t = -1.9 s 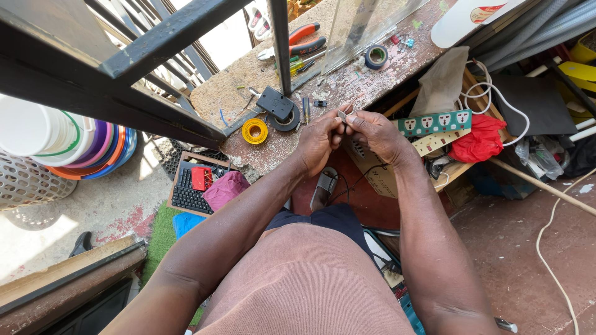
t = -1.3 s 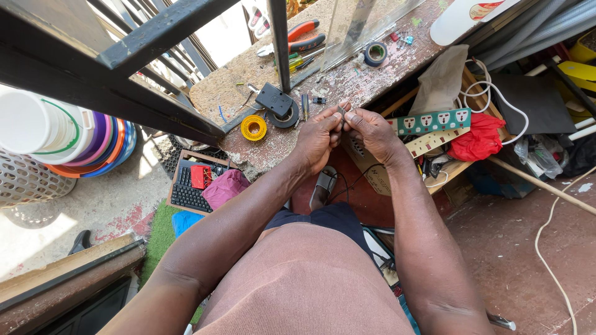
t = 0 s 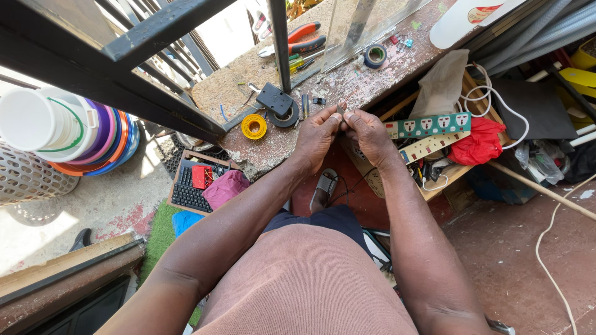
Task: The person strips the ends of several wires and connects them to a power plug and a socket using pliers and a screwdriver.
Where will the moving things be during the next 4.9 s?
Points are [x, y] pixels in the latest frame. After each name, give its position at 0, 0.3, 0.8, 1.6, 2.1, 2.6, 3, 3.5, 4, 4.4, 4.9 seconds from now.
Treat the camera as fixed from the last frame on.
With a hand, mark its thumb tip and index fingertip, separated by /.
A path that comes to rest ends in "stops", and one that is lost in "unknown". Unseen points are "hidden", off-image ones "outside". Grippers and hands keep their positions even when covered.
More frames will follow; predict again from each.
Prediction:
utility knife blade: [342, 113] [355, 101] [341, 118] [340, 119] [341, 109] [370, 97] [354, 103] [338, 109] [338, 109] [342, 105] [337, 110]
right hand: [348, 115]/[346, 126] [359, 107]/[353, 117] [349, 116]/[345, 128] [348, 116]/[343, 129] [346, 112]/[340, 123] [380, 97]/[365, 109] [356, 110]/[355, 116] [347, 110]/[341, 123] [347, 111]/[341, 122] [351, 110]/[345, 121] [346, 111]/[341, 124]

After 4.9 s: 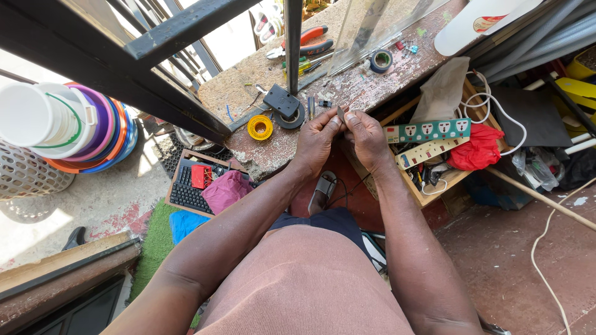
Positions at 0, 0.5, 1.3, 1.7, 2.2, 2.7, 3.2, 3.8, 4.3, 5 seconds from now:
utility knife blade: [341, 114] [342, 112] [364, 101] [376, 95] [370, 98] [364, 102] [368, 102] [376, 104] [342, 123] [349, 133]
thin brown wire: [341, 110] [344, 112] [351, 107] [349, 114] [345, 119] [339, 127] [338, 110] [331, 121] stops
left hand: [339, 120]/[347, 107] [340, 121]/[345, 111] [342, 123]/[345, 114] [344, 118]/[353, 123] [341, 116]/[345, 117] [343, 115]/[348, 119] [336, 105]/[342, 108] [333, 102]/[338, 107] [341, 111]/[341, 113] [334, 106]/[337, 112]
right hand: [349, 115]/[344, 127] [349, 115]/[345, 126] [367, 106]/[359, 106] [356, 103]/[356, 107] [356, 105]/[356, 112] [356, 107]/[355, 115] [361, 107]/[357, 112] [365, 102]/[361, 100] [343, 121]/[346, 117] [341, 128]/[340, 130]

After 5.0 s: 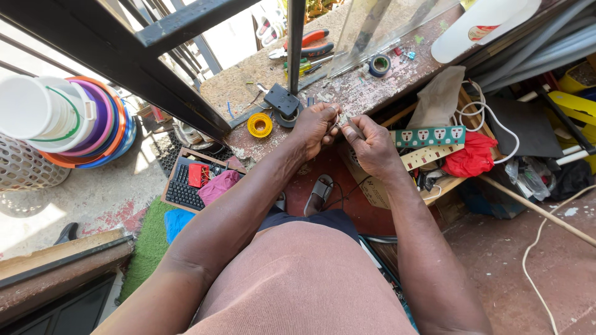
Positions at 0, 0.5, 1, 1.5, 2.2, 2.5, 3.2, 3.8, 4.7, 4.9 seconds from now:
utility knife blade: [355, 128] [372, 106] [353, 97] [346, 84] stops
orange-handled pliers: [306, 46] [306, 46] [306, 46] [306, 46] [306, 46] [306, 46] [306, 46] [308, 34] [268, 104] [291, 113]
thin brown wire: [334, 122] [327, 117] [327, 115] [325, 128] [313, 110] [288, 99] [271, 44] [281, 25] [250, 93] [248, 94]
left hand: [336, 106]/[339, 112] [332, 107]/[331, 111] [332, 110]/[330, 107] [326, 109]/[325, 107] [319, 122]/[319, 115] [297, 111]/[295, 103] [284, 63]/[283, 61] [283, 45]/[281, 42] [265, 115]/[249, 105] [274, 100]/[281, 104]
right hand: [343, 128]/[341, 130] [366, 114]/[377, 105] [366, 101]/[368, 86] [348, 118]/[345, 117] [340, 114]/[338, 114] [331, 82]/[334, 78] [319, 37]/[307, 37] [329, 66]/[323, 61] [274, 117]/[277, 82] [281, 126]/[292, 109]

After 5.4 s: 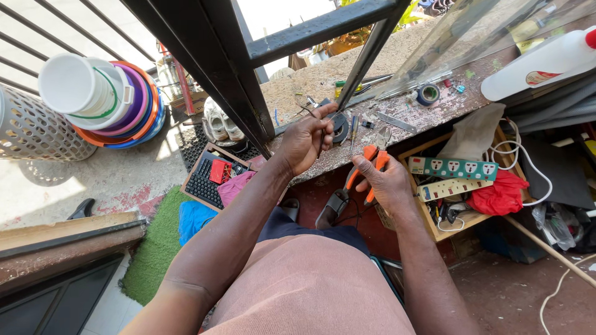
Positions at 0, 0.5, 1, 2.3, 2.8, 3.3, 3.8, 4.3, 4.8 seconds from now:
orange-handled pliers: [372, 163] [357, 160] [358, 165] [383, 130] [365, 158] [350, 153] [356, 158] [389, 133] [386, 127]
thin brown wire: [319, 126] [327, 130] [319, 128] [333, 138] [330, 127] [331, 121] [325, 122] [337, 127] [343, 132]
left hand: [323, 123]/[336, 109] [331, 123]/[337, 122] [326, 132]/[333, 125] [335, 142]/[339, 138] [331, 132]/[334, 126] [330, 125]/[331, 118] [325, 122]/[332, 118] [333, 135]/[340, 129] [340, 143]/[346, 138]
right hand: [357, 161]/[363, 163] [361, 164]/[348, 156] [370, 167]/[355, 159] [365, 134]/[375, 127] [354, 166]/[363, 154] [344, 156]/[358, 150] [356, 166]/[354, 159] [371, 143]/[376, 128] [367, 140]/[373, 124]

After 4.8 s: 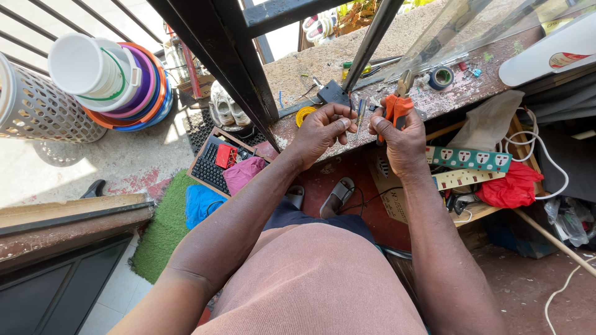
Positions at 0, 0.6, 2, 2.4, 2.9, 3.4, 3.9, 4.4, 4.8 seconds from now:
orange-handled pliers: [396, 106] [385, 142] [373, 130] [364, 132] [358, 131] [372, 125] [358, 123] [361, 128] [406, 108]
thin brown wire: [351, 110] [349, 106] [353, 104] [345, 105] [340, 99] [303, 67] [302, 73] stops
left hand: [347, 122]/[354, 116] [345, 118]/[355, 107] [347, 117]/[358, 104] [344, 115]/[350, 105] [343, 112]/[344, 105] [303, 87]/[308, 70] [308, 91]/[314, 81] [350, 107]/[347, 108] [352, 120]/[351, 120]
right hand: [376, 119]/[382, 103] [372, 148]/[383, 137] [373, 139]/[389, 115] [355, 140]/[373, 126] [351, 140]/[365, 141] [368, 135]/[382, 131] [361, 135]/[371, 123] [355, 136]/[372, 124] [400, 118]/[417, 97]

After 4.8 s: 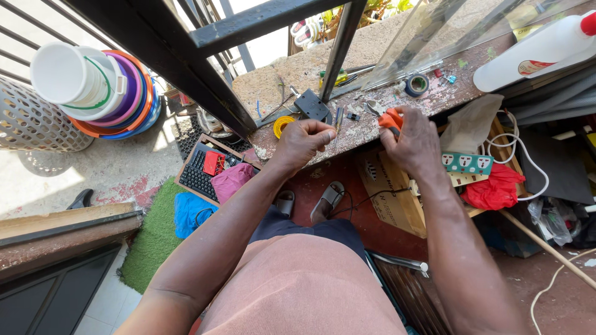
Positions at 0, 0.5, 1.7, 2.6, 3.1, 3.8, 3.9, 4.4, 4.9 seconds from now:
orange-handled pliers: [389, 119] [380, 108] [389, 107] stops
short wire piece: [335, 134] [329, 159] hidden hidden hidden hidden hidden hidden hidden
black power plug with cord stub: hidden hidden hidden hidden hidden [363, 138] [364, 151] [403, 197] [308, 163]
left hand: [334, 134]/[334, 134] [328, 158]/[325, 159] [320, 146]/[324, 143] [321, 147]/[321, 140] [365, 153]/[366, 154] [311, 131]/[313, 124] [314, 138]/[317, 131] [330, 184]/[332, 176] [293, 169]/[290, 159]
right hand: [383, 130]/[399, 108] [372, 122]/[390, 95] [348, 153]/[349, 145] [351, 155]/[350, 150] [370, 155]/[368, 148] [352, 137]/[352, 140] [357, 144]/[352, 153] [384, 199]/[383, 205] [312, 187]/[320, 182]

